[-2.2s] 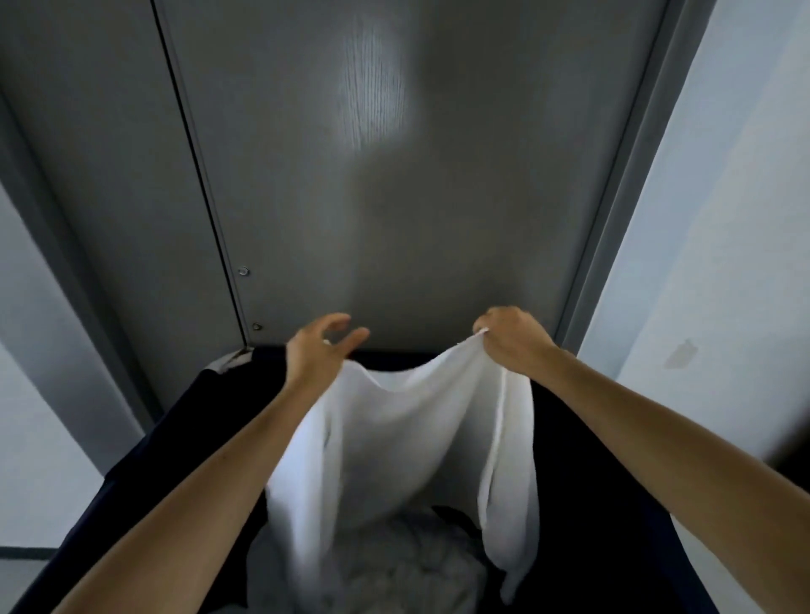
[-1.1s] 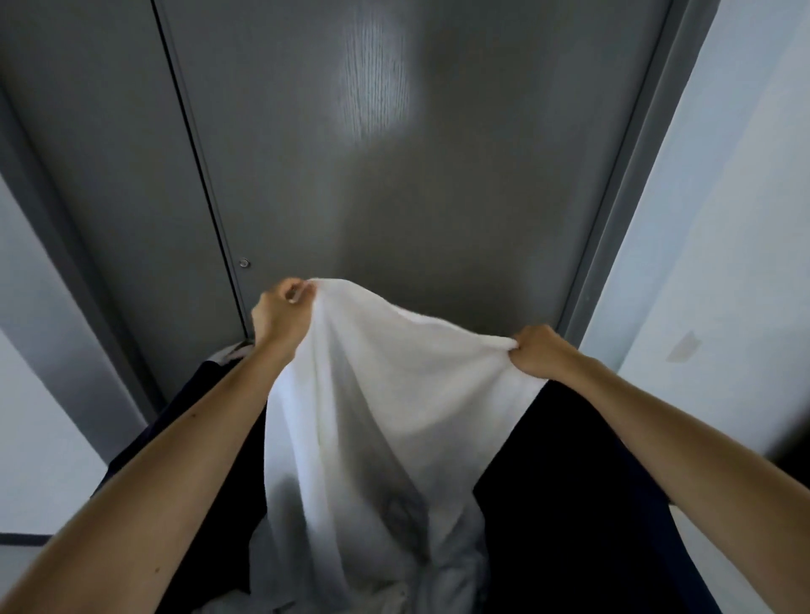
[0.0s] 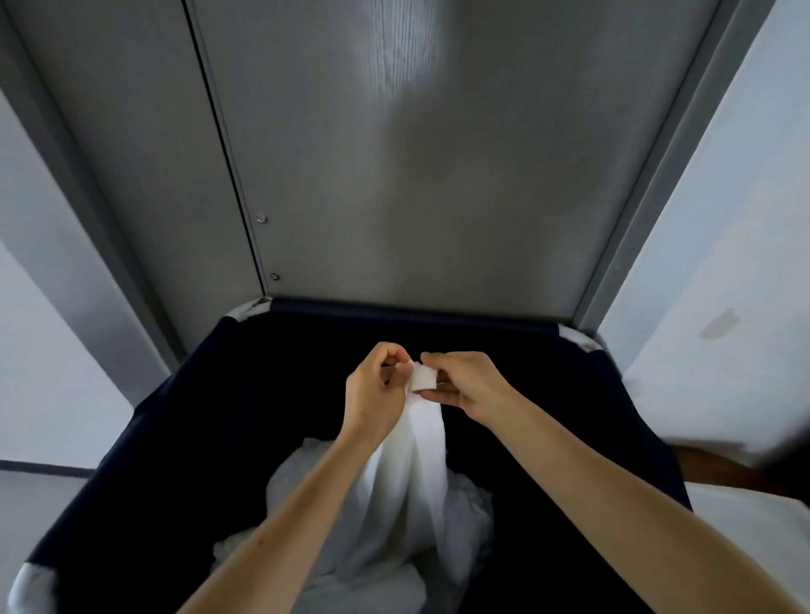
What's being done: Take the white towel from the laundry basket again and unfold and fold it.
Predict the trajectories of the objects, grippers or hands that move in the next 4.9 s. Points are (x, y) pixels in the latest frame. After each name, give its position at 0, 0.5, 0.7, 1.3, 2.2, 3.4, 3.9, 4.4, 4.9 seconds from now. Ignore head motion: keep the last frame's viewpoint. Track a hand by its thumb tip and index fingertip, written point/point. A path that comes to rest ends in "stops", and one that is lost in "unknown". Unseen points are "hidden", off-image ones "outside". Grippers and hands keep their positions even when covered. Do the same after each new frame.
white towel: (405, 468) (414, 491) (408, 482) (410, 386) (427, 414) (418, 402) (418, 387) (397, 372) (379, 380)
left hand: (403, 361)/(411, 361) (428, 405)/(425, 396) (416, 388)/(419, 384) (383, 201)/(395, 203) (430, 260)/(410, 289) (432, 270)/(425, 251) (405, 245)/(402, 252) (323, 240)/(308, 264) (279, 265)/(271, 277)
right hand: (418, 359)/(415, 368) (423, 394)/(414, 401) (417, 377)/(415, 379) (408, 311)/(423, 333) (450, 312)/(476, 327) (441, 298)/(457, 316) (448, 311)/(458, 318) (500, 326)/(499, 325) (504, 313)/(506, 311)

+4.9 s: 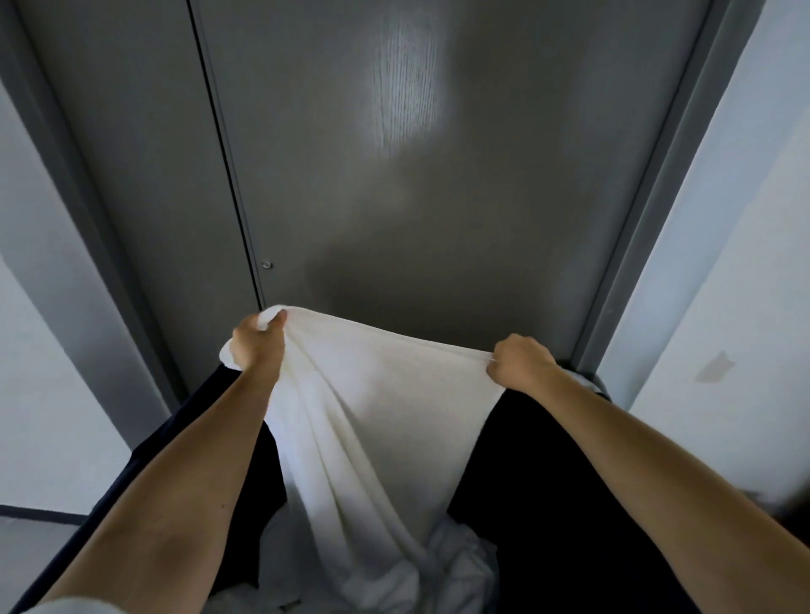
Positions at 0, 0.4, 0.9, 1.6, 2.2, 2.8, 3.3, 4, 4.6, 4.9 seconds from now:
white towel: (373, 424) (379, 446) (367, 495) (399, 499) (411, 451) (393, 428) (391, 462) (387, 429) (409, 499) (408, 524)
left hand: (279, 311)/(272, 322) (298, 339)/(277, 339) (393, 411)/(378, 395) (403, 402)/(369, 408) (363, 259)/(375, 270) (223, 303)/(235, 305) (391, 365)/(372, 336) (346, 304)/(338, 326) (390, 356)/(382, 369) (399, 424)/(406, 423)
right hand: (497, 357)/(500, 355) (503, 364)/(510, 365) (424, 424)/(425, 401) (417, 411)/(422, 415) (435, 371)/(437, 382) (500, 376)/(495, 383) (423, 356)/(419, 359) (460, 371)/(472, 385) (393, 397)/(393, 405) (406, 434)/(395, 442)

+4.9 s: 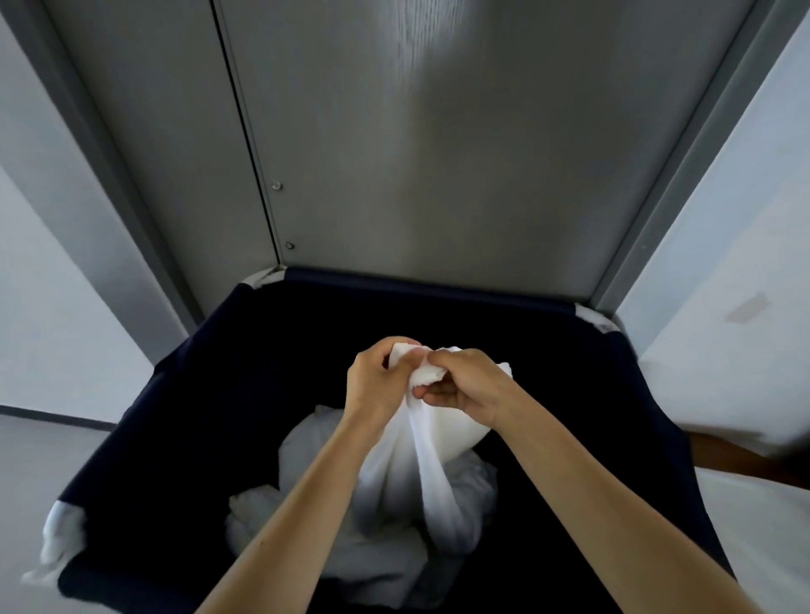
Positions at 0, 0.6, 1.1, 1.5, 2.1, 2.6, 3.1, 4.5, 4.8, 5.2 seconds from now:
white towel: (424, 443) (441, 478) (438, 482) (425, 468) (416, 441) (417, 397) (449, 348) (442, 320) (427, 330) (439, 340)
left hand: (417, 350)/(424, 349) (440, 397)/(430, 381) (420, 403)/(412, 432) (385, 381)/(392, 404) (364, 340)/(377, 360) (353, 267)/(357, 290) (347, 187)/(342, 180) (328, 191)/(327, 189) (311, 205)/(310, 193) (308, 167)/(305, 162)
right hand: (424, 360)/(413, 367) (438, 394)/(420, 396) (434, 408)/(436, 442) (418, 452)/(419, 429) (427, 462)/(431, 450) (508, 411)/(517, 396) (572, 233)/(583, 225) (580, 187)/(585, 193) (578, 194)/(581, 188) (595, 165)/(611, 162)

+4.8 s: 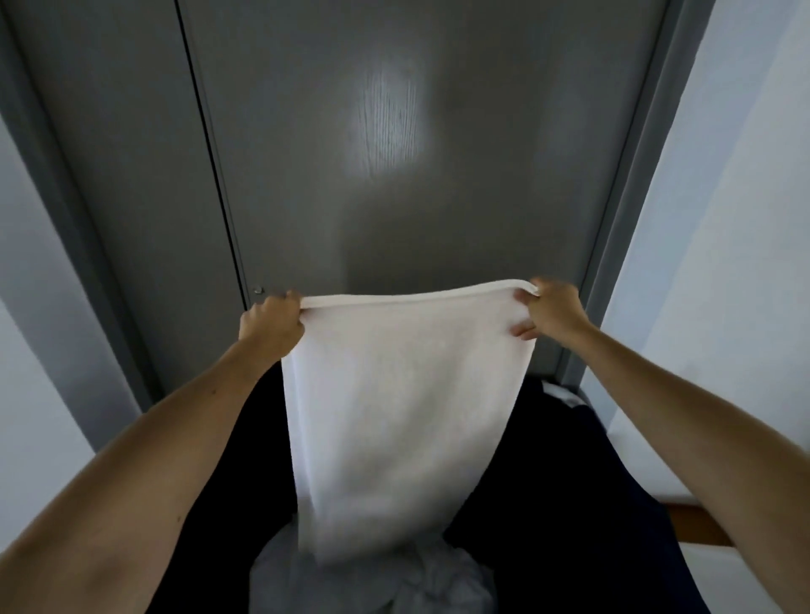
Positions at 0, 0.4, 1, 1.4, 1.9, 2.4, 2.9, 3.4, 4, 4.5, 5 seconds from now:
white towel: (399, 418) (410, 427) (427, 436) (421, 448) (427, 439) (449, 435) (464, 375) outside hidden outside outside
left hand: (289, 310)/(289, 299) (287, 279)/(285, 275) (304, 281)/(306, 273) (307, 288)/(320, 284) (297, 295)/(300, 286) (304, 281)/(306, 278) (261, 125)/(264, 122) unknown
right hand: (515, 290)/(519, 284) (524, 268)/(538, 263) (538, 292)/(556, 284) (539, 346)/(548, 336) (526, 327)/(533, 324) (539, 298)/(542, 282) (586, 221)/(577, 194) unknown

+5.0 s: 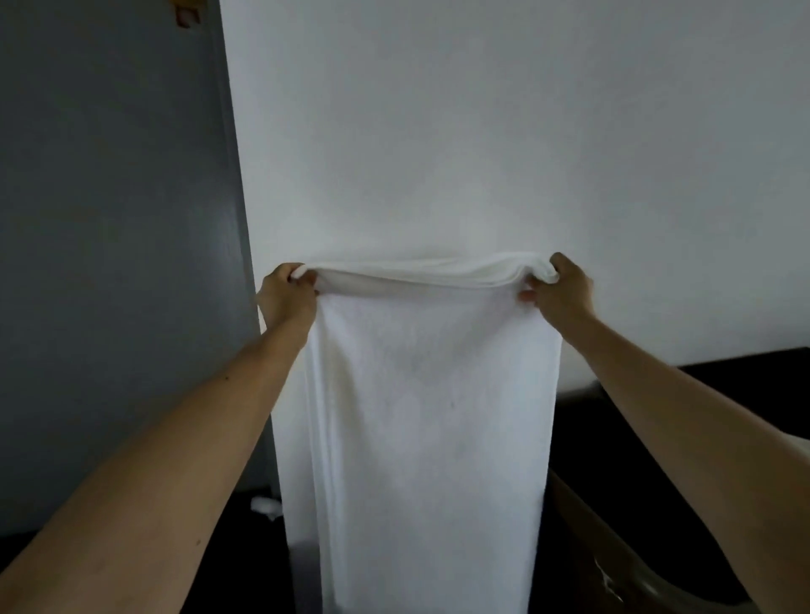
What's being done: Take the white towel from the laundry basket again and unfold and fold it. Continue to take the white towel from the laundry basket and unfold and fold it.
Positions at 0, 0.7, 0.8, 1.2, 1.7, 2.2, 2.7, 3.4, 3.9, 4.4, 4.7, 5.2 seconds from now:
white towel: (430, 437) (476, 464) (482, 518) outside hidden outside outside outside outside outside stops
left hand: (308, 272)/(309, 268) (306, 338)/(305, 332) (295, 369)/(296, 363) (254, 550)/(263, 541) outside outside outside outside outside (335, 610)/(335, 581) outside unknown
right hand: (534, 286)/(550, 284) (514, 328)/(533, 330) (526, 356)/(544, 359) (593, 493)/(623, 508) outside outside outside/(561, 594) (503, 599)/(510, 599) outside/(483, 608) (405, 599)/(400, 587) outside outside

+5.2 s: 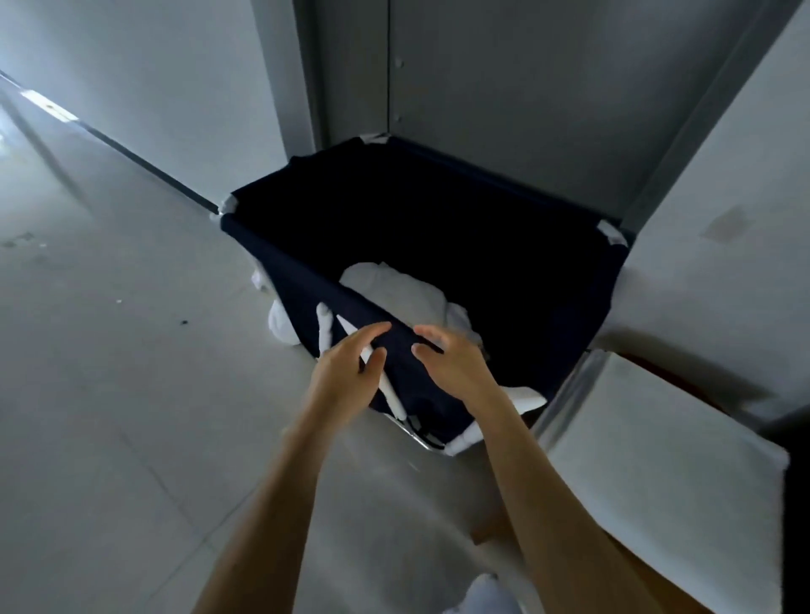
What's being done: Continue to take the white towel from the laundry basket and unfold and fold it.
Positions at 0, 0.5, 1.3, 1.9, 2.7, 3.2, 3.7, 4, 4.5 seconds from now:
white towel: (395, 291) (395, 291) (395, 291) (395, 291) (395, 291) (395, 291) (385, 300) (384, 298) (386, 239)
left hand: (380, 346)/(392, 319) (314, 310)/(324, 290) (324, 226)/(326, 223) (326, 265)/(326, 265) (343, 304)/(346, 305) (354, 308)/(356, 306) (352, 311)/(355, 311) (356, 300)/(359, 305) (395, 222)/(391, 205)
right hand: (415, 341)/(412, 323) (366, 306)/(368, 294) (381, 248)/(383, 250) (365, 281)/(369, 282) (375, 319)/(382, 322) (368, 305)/(390, 299) (381, 300)/(385, 305) (391, 288)/(390, 296) (401, 199)/(402, 203)

